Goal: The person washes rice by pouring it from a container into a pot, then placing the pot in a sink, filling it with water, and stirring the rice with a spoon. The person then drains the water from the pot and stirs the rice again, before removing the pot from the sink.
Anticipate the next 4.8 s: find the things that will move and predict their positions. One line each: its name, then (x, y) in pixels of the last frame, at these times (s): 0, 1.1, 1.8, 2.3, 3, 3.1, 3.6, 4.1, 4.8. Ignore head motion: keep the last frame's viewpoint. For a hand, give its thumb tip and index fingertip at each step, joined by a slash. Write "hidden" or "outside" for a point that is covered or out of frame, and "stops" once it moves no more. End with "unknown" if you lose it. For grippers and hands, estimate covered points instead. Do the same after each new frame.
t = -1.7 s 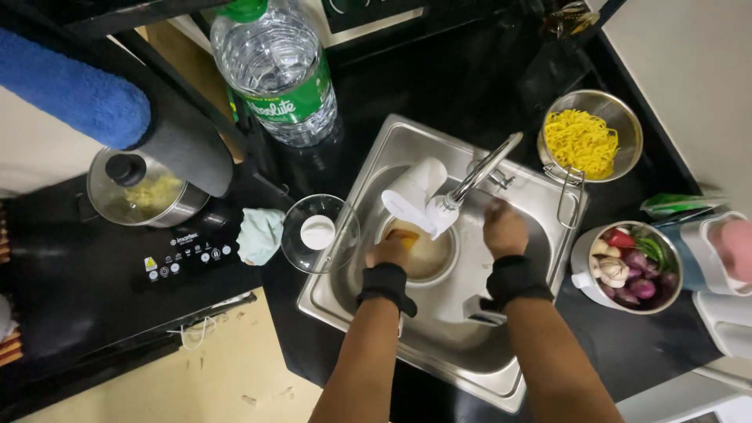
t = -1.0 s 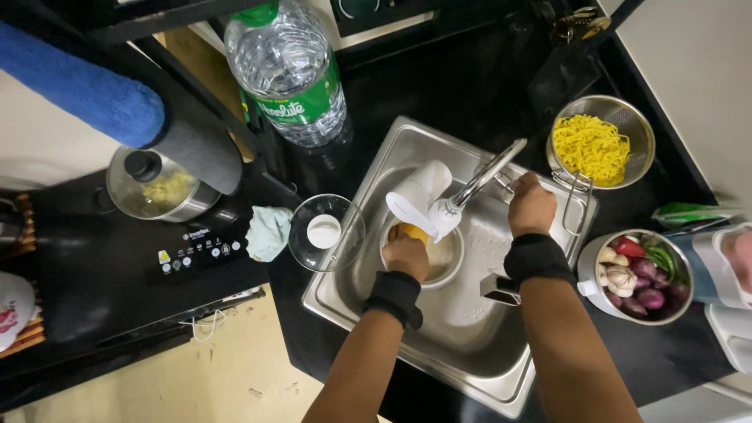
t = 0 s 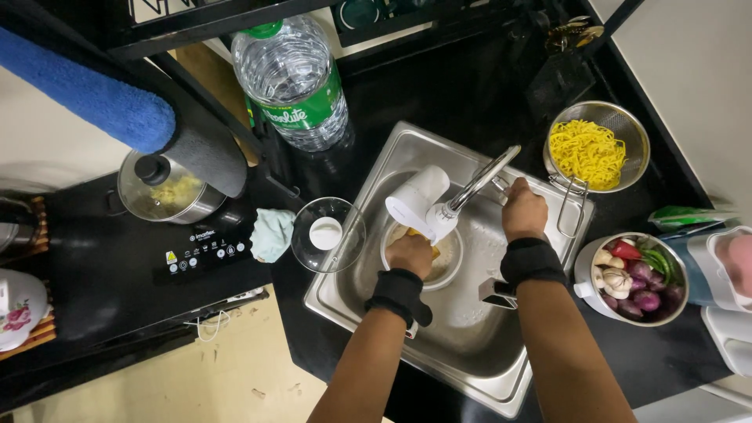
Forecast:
amber glass mug: (416, 241) (409, 237) (400, 244) (401, 240) (417, 248) (423, 251) (427, 256) (416, 269) (450, 348)
left hand: (422, 250)/(422, 250) (419, 253)/(413, 247) (410, 255)/(402, 262) (414, 257)/(410, 257) (413, 254)/(400, 257) (420, 257)/(405, 259) (425, 265)/(418, 254) (420, 290)/(418, 287) (434, 363)/(421, 355)
right hand: (510, 189)/(514, 190) (509, 197)/(511, 195) (502, 202)/(499, 201) (501, 202)/(498, 201) (501, 240)/(511, 217) (501, 264)/(508, 246) (541, 382)/(535, 369) (526, 392)/(523, 383) (441, 381)/(448, 371)

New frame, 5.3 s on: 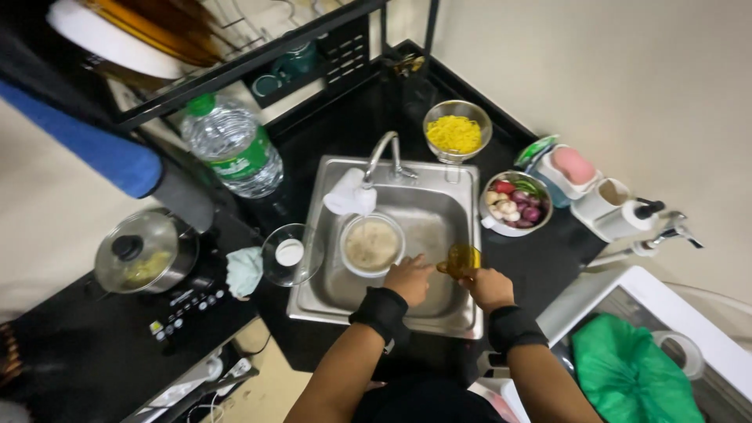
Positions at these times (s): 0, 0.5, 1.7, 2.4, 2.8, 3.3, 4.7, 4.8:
amber glass mug: (463, 261) (509, 263) (500, 267) stops
left hand: (424, 286)/(431, 266) (465, 276)/(468, 269) (439, 228)/(439, 223) (422, 177)/(421, 140) (423, 164)/(415, 122) (441, 90)/(430, 61) (396, 92)/(411, 76) (396, 91)/(411, 76)
right hand: (460, 280)/(463, 276) (501, 279)/(507, 278) (484, 226)/(473, 224) (450, 116)/(442, 105) (438, 127)/(437, 119) (438, 115)/(435, 108) (416, 87)/(419, 67) (413, 85)/(418, 63)

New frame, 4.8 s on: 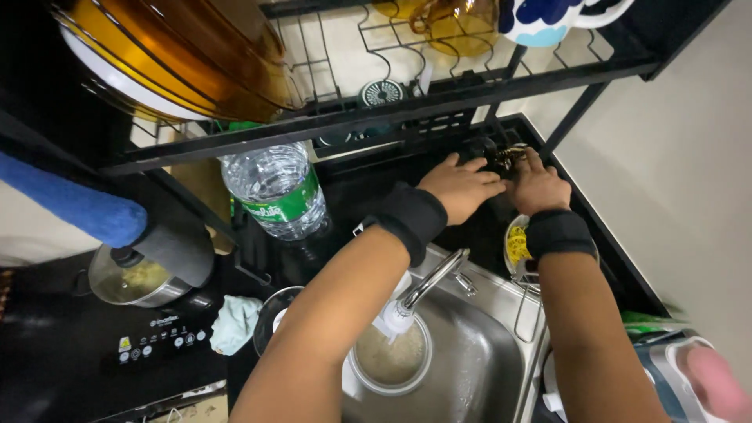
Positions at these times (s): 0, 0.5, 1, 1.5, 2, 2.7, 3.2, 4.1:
gold metal spoon: hidden hidden (520, 170) (522, 235) outside (350, 337) (351, 315) (362, 335)
left hand: (473, 199)/(501, 186) (463, 212)/(491, 202) (447, 218)/(481, 202) (451, 281)/(465, 217) outside/(391, 416) (331, 354)/(332, 353) (347, 329)/(346, 331) (356, 343)/(352, 347)
right hand: (503, 185)/(520, 159) (499, 191)/(518, 160) (534, 179)/(544, 148) (567, 292)/(578, 229) outside (411, 413)/(407, 388) (410, 404)/(403, 382) (400, 415)/(397, 391)

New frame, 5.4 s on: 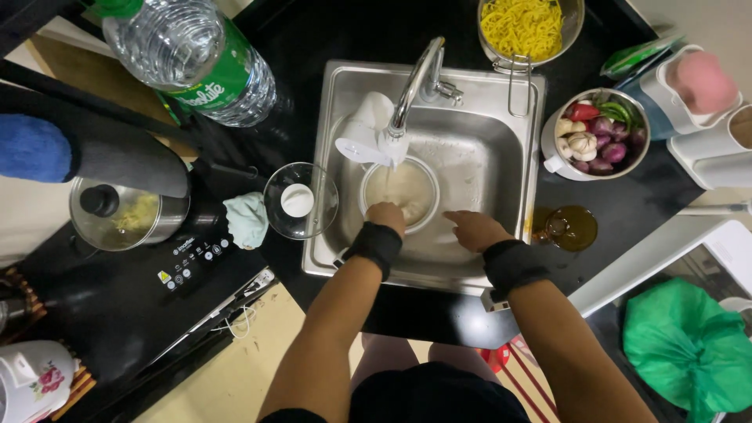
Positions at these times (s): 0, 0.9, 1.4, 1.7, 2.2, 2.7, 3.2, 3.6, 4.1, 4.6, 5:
gold metal spoon: (404, 209) (402, 175) (406, 197) (391, 172) (377, 183) (394, 190) (412, 198) (381, 176) (397, 177) (411, 178) (380, 186)
left hand: (395, 217)/(392, 221) (403, 190)/(401, 195) (392, 202)/(390, 207) (390, 187)/(383, 173) (371, 201)/(370, 204) (382, 206)/(374, 208) (403, 201)/(398, 200) (382, 193)/(378, 195) (431, 207)/(427, 210) (412, 191)/(408, 191) (384, 197)/(379, 198)
right hand: (456, 231)/(445, 212) (465, 245)/(455, 228) (457, 242)/(446, 228) (449, 240)/(438, 227) (458, 244)/(448, 231) (459, 245)/(449, 231) (462, 248)/(453, 235) (461, 250)/(451, 237) (459, 253)/(450, 240) (470, 257)/(461, 243) (459, 250)/(450, 237)

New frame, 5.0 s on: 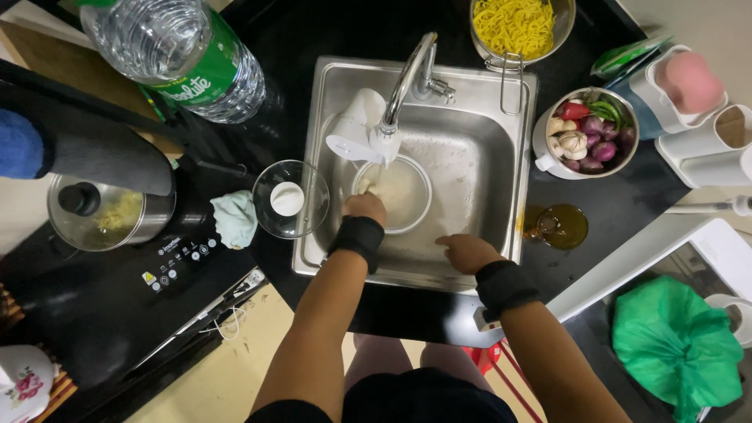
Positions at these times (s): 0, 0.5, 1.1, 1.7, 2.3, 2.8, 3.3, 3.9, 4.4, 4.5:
gold metal spoon: (368, 189) (385, 216) (369, 191) (355, 169) (355, 169) (370, 164) (354, 182) (377, 214) (386, 184) (388, 184)
chrome faucet handle: (444, 89) (444, 89) (444, 89) (428, 76) (432, 73) (430, 73) (438, 89) stops
left hand: (372, 201)/(368, 201) (381, 220)/(380, 218) (389, 212)/(385, 216) (358, 190)/(346, 175) (354, 195)/(344, 186) (361, 190)/(356, 174) (351, 195)/(351, 199) (377, 216)/(374, 219) (381, 199)/(380, 204) (374, 199)/(374, 204)
right hand: (448, 252)/(439, 240) (435, 243)/(426, 234) (438, 174)/(431, 159) (432, 84)/(432, 74) (433, 70)/(436, 71) (435, 75)/(441, 66) (430, 217)/(424, 203) (419, 291)/(425, 266) (427, 291)/(434, 281) (427, 296)/(435, 277)

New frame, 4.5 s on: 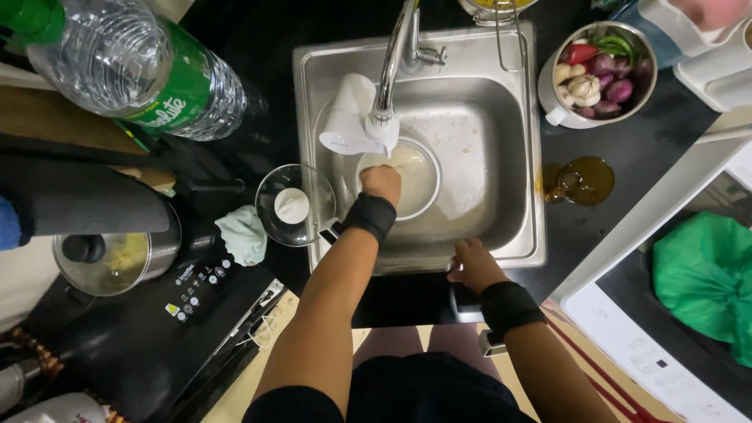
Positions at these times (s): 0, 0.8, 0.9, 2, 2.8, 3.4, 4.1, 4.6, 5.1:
gold metal spoon: (394, 167) (402, 199) (404, 192) hidden (367, 170) (369, 176) (371, 183) (421, 179) (378, 166)
left hand: (382, 185)/(382, 189) (398, 214)/(397, 219) (398, 211)/(398, 215) (398, 216)/(395, 219) (368, 189)/(367, 192) (408, 203)/(405, 208) (369, 197)/(365, 200) (415, 191)/(415, 196) (368, 185)/(367, 187)
right hand: (453, 278)/(458, 257) (448, 274)/(454, 257) (447, 274)/(454, 255) (438, 234)/(440, 227) (454, 232)/(456, 225) (456, 233)/(457, 226) (462, 234)/(463, 229) (458, 242)/(451, 221) (453, 239)/(448, 216)

